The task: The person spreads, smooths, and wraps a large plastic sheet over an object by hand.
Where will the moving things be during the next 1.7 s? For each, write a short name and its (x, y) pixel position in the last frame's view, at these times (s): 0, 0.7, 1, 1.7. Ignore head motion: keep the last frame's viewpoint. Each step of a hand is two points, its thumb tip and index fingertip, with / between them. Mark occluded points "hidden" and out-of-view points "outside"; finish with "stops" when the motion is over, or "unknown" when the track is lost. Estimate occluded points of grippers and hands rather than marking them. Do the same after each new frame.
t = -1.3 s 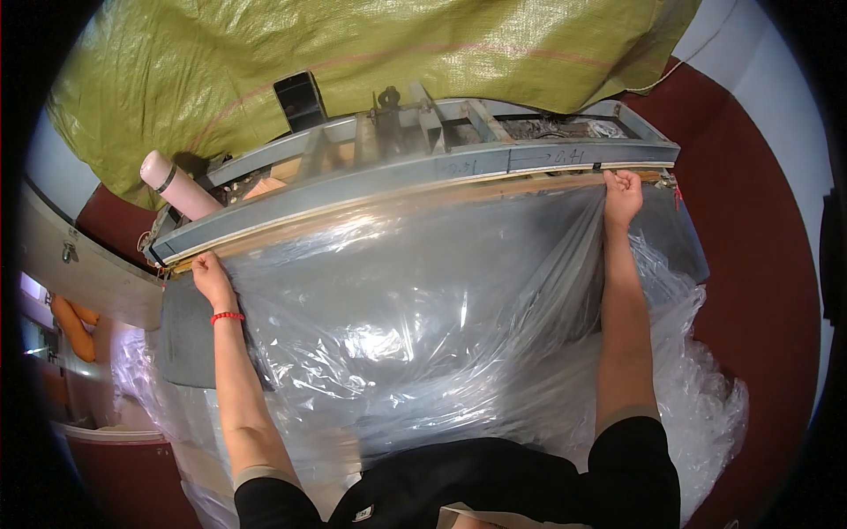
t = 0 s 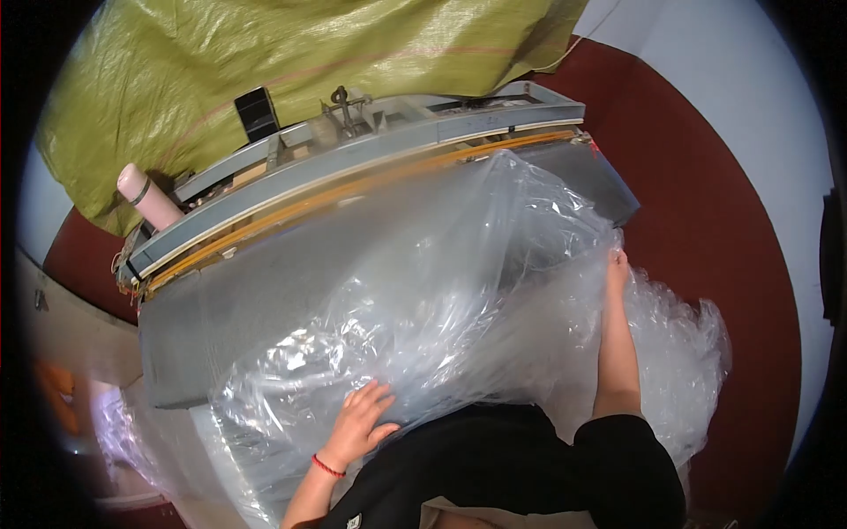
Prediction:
large clear plastic sheet: (450, 317) (459, 335) (488, 362) (469, 329)
left hand: (388, 420)/(383, 407) (351, 435)/(353, 436) (326, 420)/(327, 422) (352, 453)/(353, 455)
right hand: (614, 254)/(614, 255) (518, 337)/(520, 329) (480, 342)/(481, 336) (528, 395)/(527, 389)

